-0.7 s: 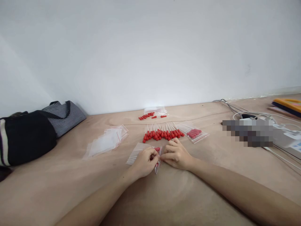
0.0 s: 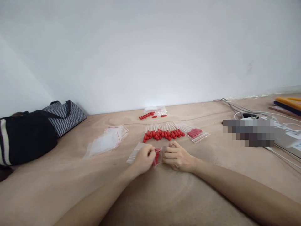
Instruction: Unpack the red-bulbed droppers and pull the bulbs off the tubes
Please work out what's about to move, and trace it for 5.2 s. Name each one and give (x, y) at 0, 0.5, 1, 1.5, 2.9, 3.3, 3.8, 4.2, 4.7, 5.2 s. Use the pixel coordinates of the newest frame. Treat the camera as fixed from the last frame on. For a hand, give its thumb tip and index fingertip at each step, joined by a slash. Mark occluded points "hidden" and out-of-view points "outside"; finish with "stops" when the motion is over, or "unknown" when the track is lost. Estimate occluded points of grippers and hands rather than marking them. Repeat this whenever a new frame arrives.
bunch of red-bulbed droppers: (153, 159) (152, 161) (153, 159) (153, 159) (166, 148) (178, 117) (139, 134) (134, 138) (141, 137) (139, 137)
left hand: (153, 151)/(152, 157) (147, 164)/(152, 151) (147, 164)/(151, 155) (147, 163)/(150, 154) (144, 162)/(148, 154) (144, 160)/(146, 152) (128, 140)/(128, 138) (129, 141)/(131, 137) (137, 135)/(139, 131) (135, 143)/(136, 139)
right hand: (166, 158)/(165, 163) (164, 160)/(164, 161) (163, 168)/(156, 157) (158, 168)/(158, 160) (170, 150)/(169, 147) (179, 120)/(180, 119) (140, 137)/(139, 138) (134, 145)/(139, 140) (168, 151)/(167, 152) (163, 158)/(156, 155)

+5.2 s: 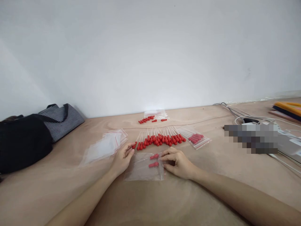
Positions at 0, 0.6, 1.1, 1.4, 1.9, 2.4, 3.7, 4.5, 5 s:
clear zip bag: (146, 167) (146, 168) (150, 169) (149, 170) (152, 171) (154, 172) (114, 152) (93, 156) (91, 157)
pair of red-bulbed droppers: (150, 162) (147, 163) (152, 167) (155, 168) (160, 169) (167, 168) (182, 153) (155, 131) (140, 141)
left hand: (135, 149)/(136, 145) (143, 171)/(148, 158) (148, 178)/(154, 161) (148, 178)/(153, 161) (149, 179)/(154, 162) (151, 180)/(154, 165) (108, 146)/(104, 144) (114, 148)/(116, 140) (112, 146)/(113, 141)
right hand: (164, 165)/(157, 162) (158, 167)/(153, 160) (160, 170)/(156, 162) (160, 170)/(161, 165) (167, 173)/(165, 167) (172, 174)/(172, 168) (186, 157)/(179, 151) (155, 135)/(154, 132) (138, 142)/(138, 144)

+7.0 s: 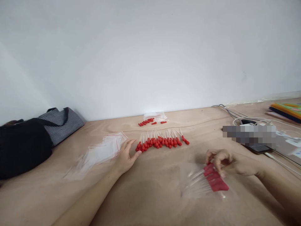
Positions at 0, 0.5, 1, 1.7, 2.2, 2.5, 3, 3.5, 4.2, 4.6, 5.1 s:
clear zip bag: (205, 181) (163, 181) (162, 182) (162, 182) (162, 181) (160, 177) (155, 174) (151, 183) (151, 183) stops
left hand: (139, 150)/(137, 140) (160, 196)/(165, 169) (159, 195)/(165, 169) (160, 194)/(165, 169) (160, 192)/(163, 167) (157, 182)/(157, 163) (168, 189)/(166, 159) (159, 163)/(167, 160) (163, 161)/(164, 168) (162, 160)/(164, 168) (164, 162)/(166, 169)
right hand: (219, 174)/(221, 177) (179, 133)/(183, 134) (184, 136)/(185, 138) (180, 140)/(184, 139) (184, 132)/(187, 136) (177, 156)/(182, 160) (169, 163)/(170, 168) (164, 170)/(170, 162) (171, 171)/(170, 174) (169, 173)/(168, 176) (169, 174)/(168, 177)

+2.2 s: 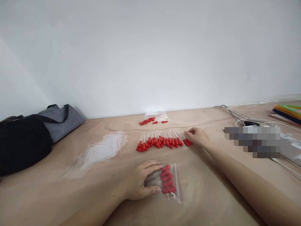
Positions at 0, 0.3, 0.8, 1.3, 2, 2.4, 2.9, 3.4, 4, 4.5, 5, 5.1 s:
clear zip bag: (164, 182) (161, 178) (155, 175) (152, 184) stops
left hand: (160, 193)/(164, 167) (157, 183)/(158, 164) (168, 190)/(167, 159) (160, 164)/(168, 160) (163, 162)/(164, 169) (162, 161)/(164, 169) (164, 162)/(167, 170) (165, 167)/(167, 171) (165, 164)/(167, 171) (164, 166)/(165, 173) (165, 166)/(166, 171) (165, 166)/(166, 171)
right hand: (186, 133)/(188, 136) (178, 156)/(183, 161) (170, 164)/(170, 168) (165, 171)/(171, 162) (172, 172)/(170, 174) (170, 173)/(169, 177) (170, 175)/(169, 177) (171, 174)/(169, 177) (171, 173)/(172, 178) (170, 172)/(170, 175) (170, 170)/(170, 173) (170, 169)/(172, 173)

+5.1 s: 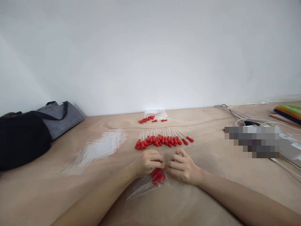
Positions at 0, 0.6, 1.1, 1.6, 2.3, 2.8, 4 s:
clear zip bag: (148, 183) (155, 174) (159, 168) (157, 167) (158, 167) (155, 168) (155, 168)
pair of red-bulbed droppers: hidden hidden hidden (160, 169) (170, 164) (197, 133) (185, 138)
left hand: (163, 165)/(164, 169) (159, 162)/(163, 160) (154, 179)/(157, 158) (154, 176)/(159, 160) (153, 178)/(157, 162) stops
right hand: (168, 167)/(170, 171) (174, 164)/(176, 169) (172, 165)/(166, 165) (168, 173)/(167, 168) (175, 170)/(174, 163) (203, 137)/(204, 133) (187, 138)/(186, 136)

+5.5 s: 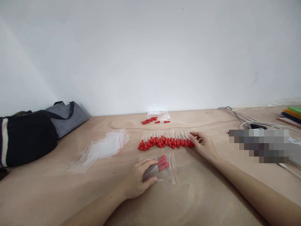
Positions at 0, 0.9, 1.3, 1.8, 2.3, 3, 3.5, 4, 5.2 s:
pair of red-bulbed droppers: (159, 168) (158, 167) (160, 169) (160, 171) (164, 171) (200, 134) (194, 142) stops
red-bulbed dropper: (159, 161) (158, 160) (160, 163) (160, 164) (159, 164) (160, 164) (159, 164) (160, 164) (174, 160)
right hand: (191, 137)/(189, 136) (167, 167)/(167, 168) (164, 174)/(165, 164) (166, 174)/(169, 169) (169, 174)/(168, 173) (200, 136)/(203, 136) (194, 141)/(194, 142) (194, 140)/(193, 140) (178, 162)/(180, 161)

